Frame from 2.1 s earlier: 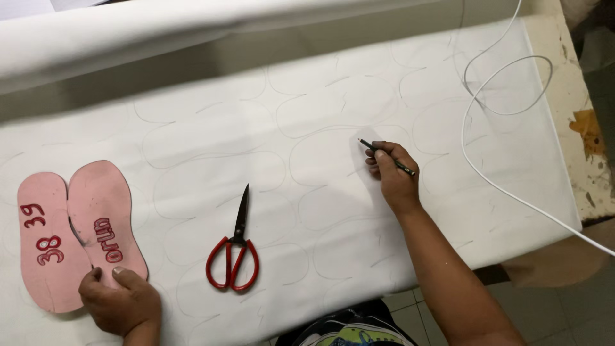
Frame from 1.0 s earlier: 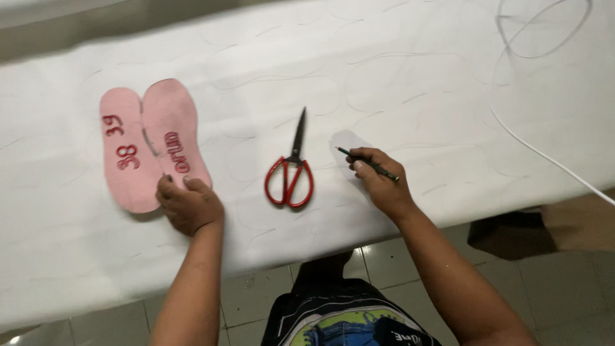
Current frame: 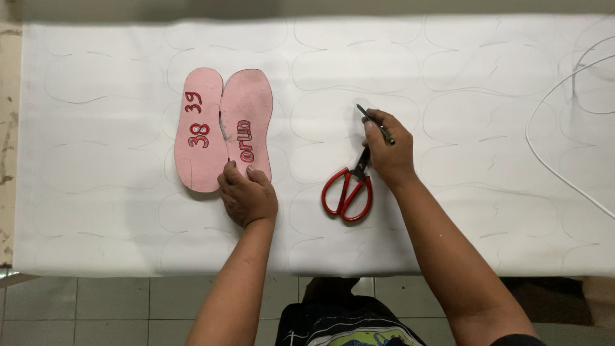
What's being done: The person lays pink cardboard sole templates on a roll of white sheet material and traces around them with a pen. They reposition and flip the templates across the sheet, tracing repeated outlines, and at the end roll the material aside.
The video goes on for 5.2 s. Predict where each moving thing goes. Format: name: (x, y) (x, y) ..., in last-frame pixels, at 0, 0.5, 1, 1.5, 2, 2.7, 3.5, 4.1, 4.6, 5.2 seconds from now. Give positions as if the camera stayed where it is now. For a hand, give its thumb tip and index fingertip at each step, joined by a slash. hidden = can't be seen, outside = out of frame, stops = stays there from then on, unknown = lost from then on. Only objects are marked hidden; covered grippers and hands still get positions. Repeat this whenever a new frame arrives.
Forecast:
pink double sole template marked 38 39: (224, 131) (220, 124) (211, 111) (198, 108) (146, 124) (6, 115) outside outside outside outside
dark pen: (376, 124) (381, 89) (378, 50) (351, 30) (195, 23) (180, 54) (178, 146) (174, 208) (68, 183) (51, 134)
left hand: (252, 169)/(231, 164) (250, 166)/(229, 160) (248, 158)/(225, 153) (240, 157)/(216, 151) (170, 181)/(161, 168) (38, 172)/(25, 166) (35, 182)/(15, 173) (22, 197)/(6, 190) outside outside
right hand: (369, 125)/(367, 113) (376, 91)/(374, 82) (373, 48)/(368, 44) (347, 20)/(338, 19) (180, 14)/(184, 8) (173, 53)/(175, 50) (173, 143)/(174, 140) (169, 204)/(171, 197) (58, 187)/(64, 178) (41, 137)/(48, 127)

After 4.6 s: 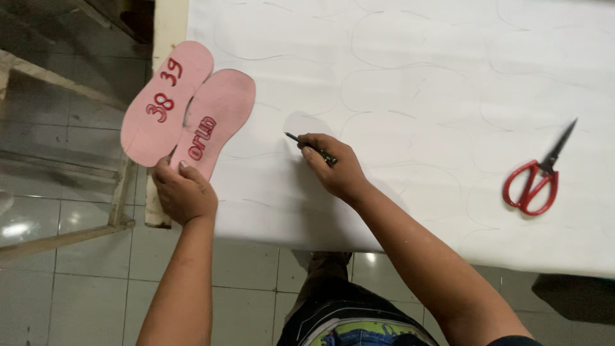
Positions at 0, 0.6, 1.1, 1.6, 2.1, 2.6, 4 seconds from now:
pink double sole template marked 38 39: (188, 113) (171, 106) (162, 97) (159, 87) (168, 82) (199, 103) (415, 147)
dark pen: (311, 148) (298, 90) (286, 44) (288, 1) outside (541, 216) outside
roll of white sheet material: (404, 111) (404, 111) (404, 111) (404, 111) (404, 111) (404, 111) (551, 135)
left hand: (183, 161)/(164, 156) (180, 159)/(160, 155) (175, 155)/(157, 151) (173, 151)/(154, 145) (178, 149)/(160, 144) (185, 162)/(167, 150) (404, 285)/(391, 274)
right hand: (306, 152)/(302, 142) (291, 92)/(289, 82) (277, 39)/(276, 30) outside outside (527, 214)/(518, 205) outside

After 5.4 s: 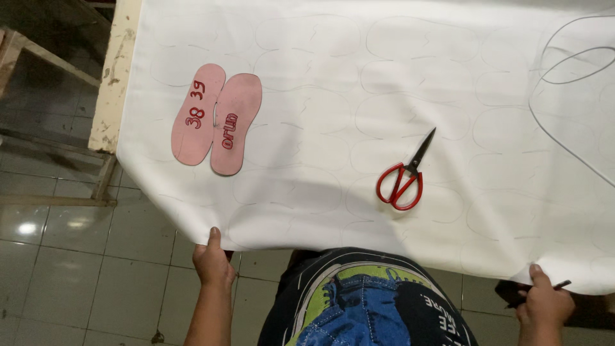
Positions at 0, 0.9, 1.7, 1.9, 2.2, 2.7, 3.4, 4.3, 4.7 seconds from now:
pink double sole template marked 38 39: (216, 119) (216, 119) (216, 119) (216, 119) (216, 119) (226, 119) (219, 124) (213, 141) (214, 145)
dark pen: (539, 294) hidden (481, 89) (498, 79) (475, 172) (477, 230) (480, 217) (482, 228) (481, 220)
red-handled scissors: (409, 170) (409, 170) (457, 79) (475, 43) (471, 39) stops
roll of white sheet material: (365, 130) (369, 110) (369, 85) (365, 88) (365, 75) (378, 68) (385, 64) (391, 56) (389, 60)
left hand: (213, 228)/(215, 224) (208, 238)/(214, 235) (198, 224)/(206, 223) (185, 227)/(192, 236) (202, 184)/(187, 193) (211, 142)/(212, 147) (209, 151)/(208, 153) (206, 166)/(204, 169) (208, 170)/(210, 173)
right hand: (536, 263)/(538, 268) (450, 214)/(459, 231) (475, 57)/(471, 69) (497, 47)/(491, 55) (462, 144)/(449, 151) (497, 187)/(482, 194) (484, 178)/(487, 189) (476, 194)/(475, 206) (470, 190)/(463, 202)

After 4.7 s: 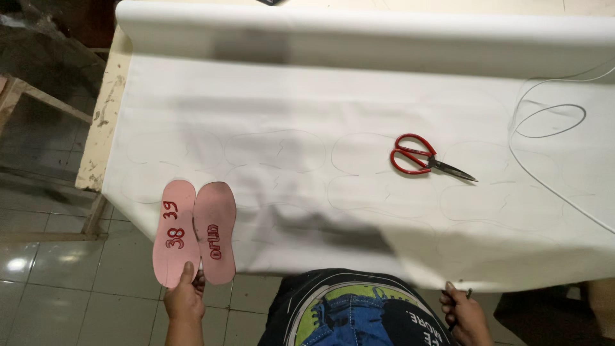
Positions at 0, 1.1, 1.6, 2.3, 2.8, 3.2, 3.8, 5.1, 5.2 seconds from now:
pink double sole template marked 38 39: (194, 233) (279, 183) (286, 183) stops
dark pen: (459, 309) (408, 151) (421, 48) (436, 73) (479, 65) (479, 15) hidden (327, 174) (323, 188)
red-handled scissors: (430, 162) (394, 153) (388, 173) (388, 173) (388, 173) (388, 173) (397, 176) (345, 35) (345, 35)
roll of white sheet material: (360, 149) (349, 125) (336, 105) (325, 123) (322, 108) (321, 65) (332, 72) (307, 111) (307, 111)
left hand: (186, 263)/(189, 263) (225, 167)/(210, 152) (190, 58)/(192, 27) (187, 107)/(189, 95) (175, 72)/(180, 63) (189, 18)/outside (261, 104)/(261, 83) (250, 170)/(254, 142) (244, 160)/(252, 136)
right hand: (446, 276)/(441, 287) (401, 149)/(403, 139) (408, 46)/(400, 32) (437, 94)/(432, 72) (476, 80)/(475, 69) (468, 6)/outside (396, 189)/(408, 177) (307, 179)/(328, 176) (302, 193)/(321, 194)

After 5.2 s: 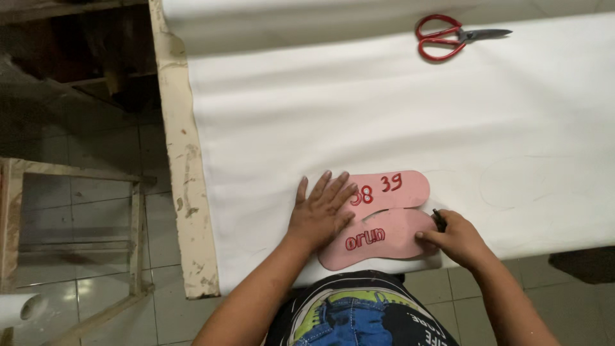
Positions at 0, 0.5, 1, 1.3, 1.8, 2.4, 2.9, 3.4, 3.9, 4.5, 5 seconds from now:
pink double sole template marked 38 39: (375, 218) (360, 143) (304, 148) (284, 134) (297, 145) stops
dark pen: (439, 220) (412, 213) (372, 202) (343, 216) (371, 172) (374, 165) (374, 165) (372, 167) (368, 166) (364, 165) (277, 190)
left hand: (349, 211)/(350, 181) (236, 173)/(223, 150) (260, 201)/(249, 177) (294, 199)/(298, 202) (251, 203)/(237, 178) (252, 199)/(238, 176) (251, 205)/(239, 182) (251, 202)/(238, 180) (250, 203)/(239, 180) (301, 206)/(298, 181) (320, 202)/(317, 175)
right hand: (419, 232)/(432, 225) (400, 172)/(406, 175) (351, 189)/(341, 174) (315, 204)/(319, 202) (345, 174)/(351, 158) (350, 170)/(357, 168) (351, 172)/(357, 165) (350, 173)/(357, 173) (349, 173)/(355, 173) (347, 175)/(359, 174) (271, 202)/(276, 195)

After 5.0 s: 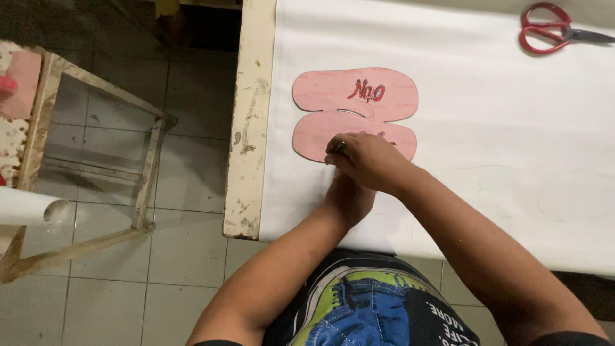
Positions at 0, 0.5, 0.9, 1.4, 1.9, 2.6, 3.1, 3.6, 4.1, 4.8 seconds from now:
pink double sole template marked 38 39: (355, 115) (358, 116) (356, 114) (352, 118) (348, 118) (350, 114) (350, 112) (351, 113) (350, 115) (476, 124)
dark pen: (338, 149) (296, 131) (326, 95) (351, 51) (418, 115) (386, 163) (391, 125) (375, 109) (423, 117) (541, 165)
left hand: (375, 172)/(379, 143) (380, 171)/(376, 141) (378, 188)/(374, 149) (374, 190)/(372, 149) (369, 190)/(369, 151) (353, 121)/(359, 132) (349, 154)/(355, 142) (351, 157)/(357, 142) (348, 159)/(355, 141) (342, 154)/(339, 130)
right hand: (331, 159)/(334, 155) (288, 142)/(295, 137) (315, 97)/(321, 97) (339, 51)/(343, 54) (410, 115)/(415, 113) (378, 167)/(383, 161) (382, 124)/(381, 122) (369, 108)/(371, 111) (416, 117)/(413, 122) (513, 165)/(538, 155)

